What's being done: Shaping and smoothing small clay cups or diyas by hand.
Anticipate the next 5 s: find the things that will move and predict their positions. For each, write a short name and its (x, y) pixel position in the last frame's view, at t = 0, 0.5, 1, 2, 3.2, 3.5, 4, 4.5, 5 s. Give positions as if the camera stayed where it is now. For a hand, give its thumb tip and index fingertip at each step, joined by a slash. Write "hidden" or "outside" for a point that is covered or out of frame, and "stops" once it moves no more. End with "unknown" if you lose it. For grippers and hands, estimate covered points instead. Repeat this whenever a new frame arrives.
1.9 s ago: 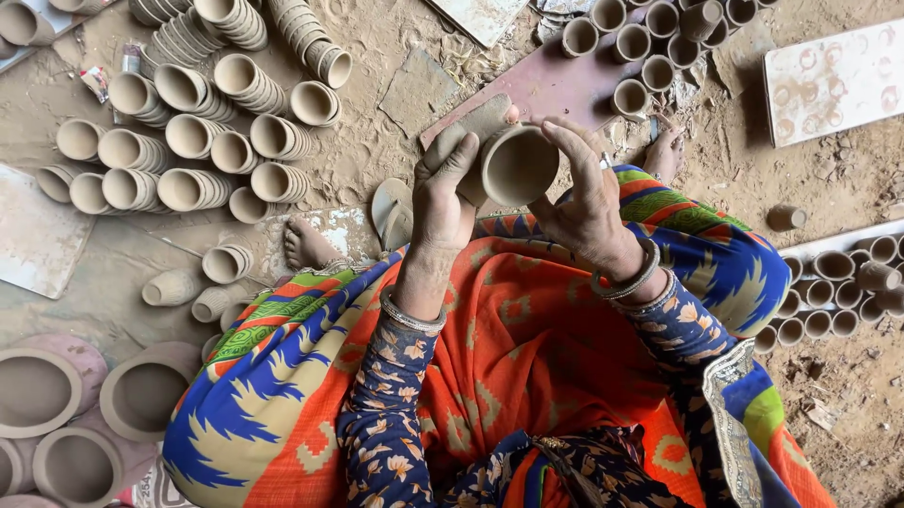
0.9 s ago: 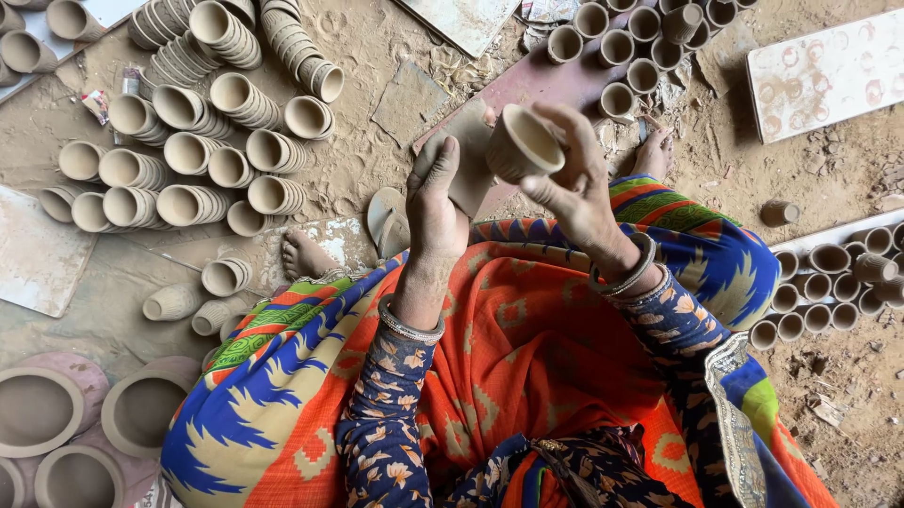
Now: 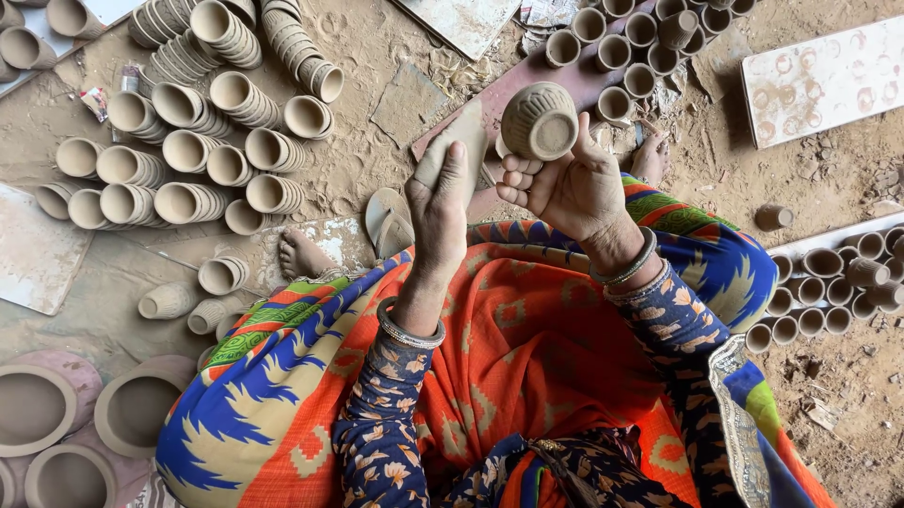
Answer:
small patterned clay cup: (540, 121) (512, 136) (531, 141) (543, 136) (535, 157) (532, 163) (522, 164) (536, 165) (520, 182)
flat clay-coated sanding pad: (458, 147) (463, 145) (465, 146) (471, 149) hidden hidden (474, 174) (462, 184) (481, 182)
left hand: (457, 145)/(472, 109) (459, 141)/(478, 109) (527, 182)/(518, 127) (440, 151)/(466, 103) (526, 183)/(516, 144) (518, 183)/(509, 148) (462, 166)/(485, 152) (471, 185)/(481, 141) (504, 178)/(496, 130)
right hand: (590, 113)/(514, 136) (529, 165)/(516, 153) (534, 174)/(529, 155) (573, 169)/(545, 122) (535, 189)/(539, 173) (531, 194)/(531, 184) (539, 199)/(536, 175) (543, 203)/(539, 178) (520, 219)/(518, 207)

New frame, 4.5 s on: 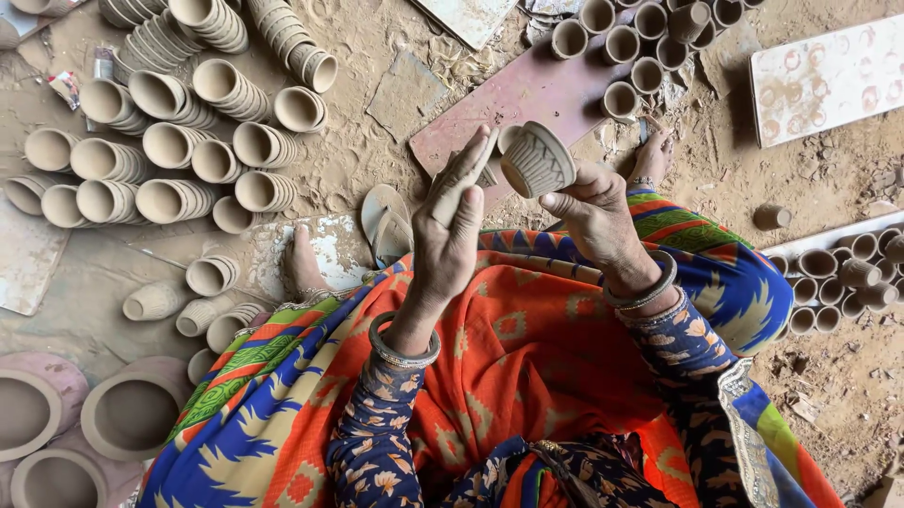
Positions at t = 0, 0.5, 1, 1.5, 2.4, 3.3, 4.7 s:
small patterned clay cup: (537, 159) (520, 176) (550, 156) (520, 173) hidden (560, 198) (567, 191)
flat clay-coated sanding pad: (460, 183) (479, 178) (471, 170) (464, 162) hidden (469, 173) hidden
left hand: (469, 186)/(481, 137) (503, 174)/(496, 123) (543, 199)/(525, 150) (433, 160)/(465, 126) (552, 222)/(533, 167) (445, 213)/(456, 127) (561, 224)/(559, 183)
right hand: (544, 200)/(540, 173) (519, 215)/(518, 203) (549, 185)/(553, 188) (540, 212)/(533, 191) (587, 151)/(568, 195) (614, 133)/(590, 186) (606, 138)/(582, 170)

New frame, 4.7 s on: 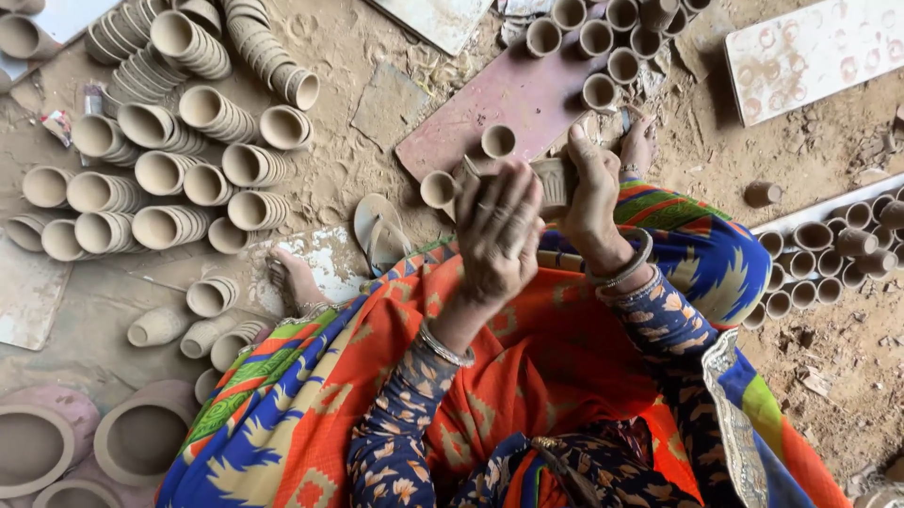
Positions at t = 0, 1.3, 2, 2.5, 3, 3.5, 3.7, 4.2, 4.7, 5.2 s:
small patterned clay cup: (548, 186) (559, 189) (540, 207) (551, 172) (500, 169) (502, 174) (504, 166) (508, 169) (497, 185) (507, 181)
flat clay-coated sanding pad: hidden hidden hidden (487, 212) (436, 181) hidden hidden hidden (448, 179) (434, 174)
left hand: (542, 219)/(536, 179) (539, 221)/(534, 163) (528, 209)/(534, 162) (441, 203)/(461, 150) (414, 188)/(444, 131) (473, 190)/(481, 141) (537, 210)/(527, 164) (517, 194)/(507, 154) (467, 172)/(470, 158) (414, 180)/(433, 131)
right hand: (582, 132)/(561, 165) (572, 126)/(553, 149) (528, 166)/(517, 167) (609, 109)/(571, 139) (521, 204)/(513, 180) (507, 207)/(498, 180) (512, 192)/(507, 167) (509, 192)/(512, 182) (511, 217)/(503, 197) (516, 220)/(508, 201)

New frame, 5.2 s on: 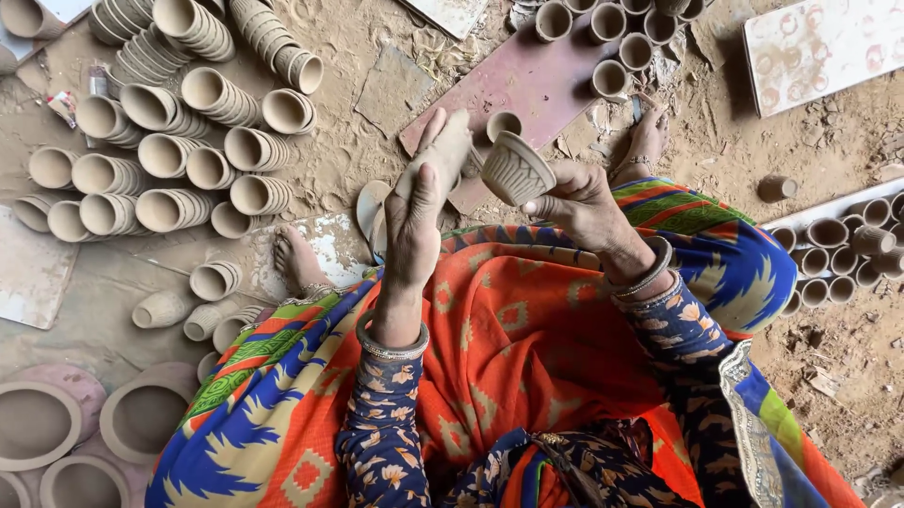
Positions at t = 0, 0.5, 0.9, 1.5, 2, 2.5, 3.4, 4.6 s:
small patterned clay cup: (517, 169) (533, 157) (524, 164) (502, 185) (505, 193) (508, 199) (513, 212) (481, 212)
left hand: (423, 165)/(443, 115) (531, 199)/(510, 141) (519, 190)/(495, 134) (490, 185)/(483, 130) (476, 169)/(496, 120) (519, 188)/(502, 133) (488, 173)/(505, 130) (462, 163)/(484, 129)
right hand: (525, 210)/(518, 189) (530, 197)/(527, 176) (515, 207)/(511, 183) (508, 224)/(503, 210) (507, 225)/(497, 201) (522, 215)/(515, 183) (500, 242)/(493, 225) (483, 247)/(471, 229)

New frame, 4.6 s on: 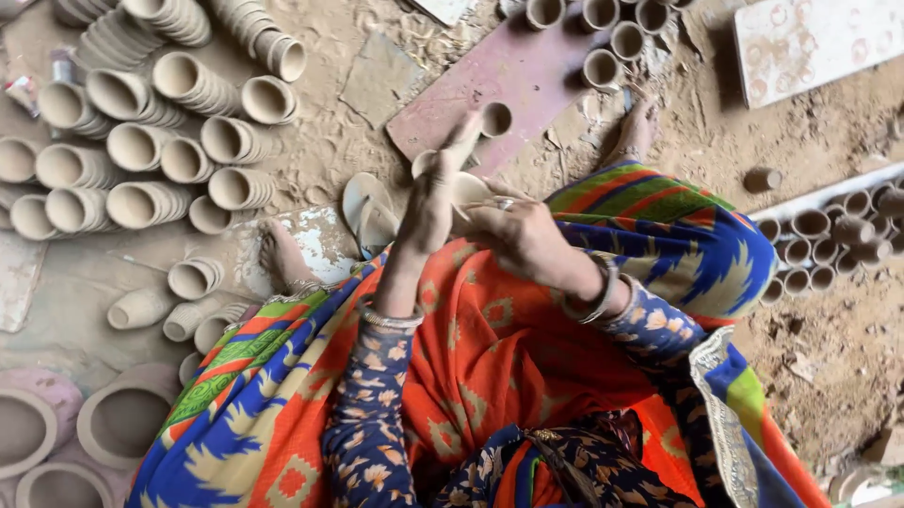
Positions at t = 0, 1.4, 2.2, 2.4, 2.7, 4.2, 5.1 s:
small patterned clay cup: (472, 200) (484, 174) (501, 140) (474, 168) (459, 192) (534, 161) (542, 145)
flat clay-coated sanding pad: hidden (443, 157) (440, 154) (434, 154) (442, 142) (454, 133) (472, 143)
left hand: (451, 150)/(474, 114) (400, 140)/(445, 98) (408, 145)/(429, 95) (397, 144)/(431, 96) (388, 138)/(444, 97) (427, 142)/(445, 87) (441, 161)/(462, 68)
right hand: (474, 237)/(462, 218) (505, 204)/(492, 183) (544, 128)/(510, 120) (505, 185)/(491, 162) (476, 241)/(491, 156) (497, 186)/(550, 116) (516, 189)/(559, 103)

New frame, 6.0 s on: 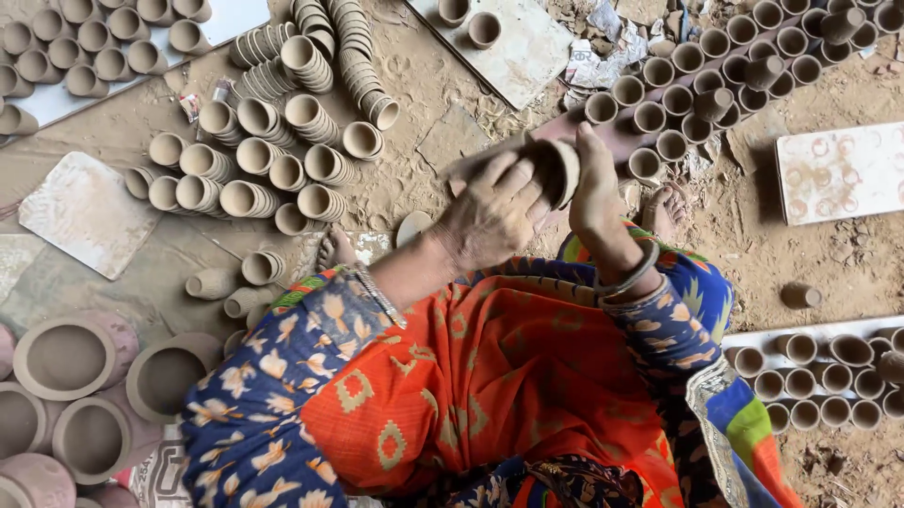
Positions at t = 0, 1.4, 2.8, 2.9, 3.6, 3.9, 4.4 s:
small patterned clay cup: (554, 172) (505, 190) (552, 197) (569, 177) (545, 179) (548, 171) (591, 166)
flat clay-coated sanding pad: (487, 167) (451, 186) (529, 193) (528, 176) (499, 163) (504, 173) (443, 140)
left hand: (545, 215)/(559, 177) (504, 220)/(498, 214) (546, 196)/(559, 198) (549, 200)/(575, 188) (541, 198)/(535, 186) (548, 190)/(555, 188) (449, 133)/(454, 108)
right hand: (591, 130)/(552, 142) (519, 152)/(507, 177) (565, 165)/(534, 173) (580, 156)/(540, 155) (559, 183)/(557, 149) (571, 131)/(545, 150) (606, 125)/(553, 174)

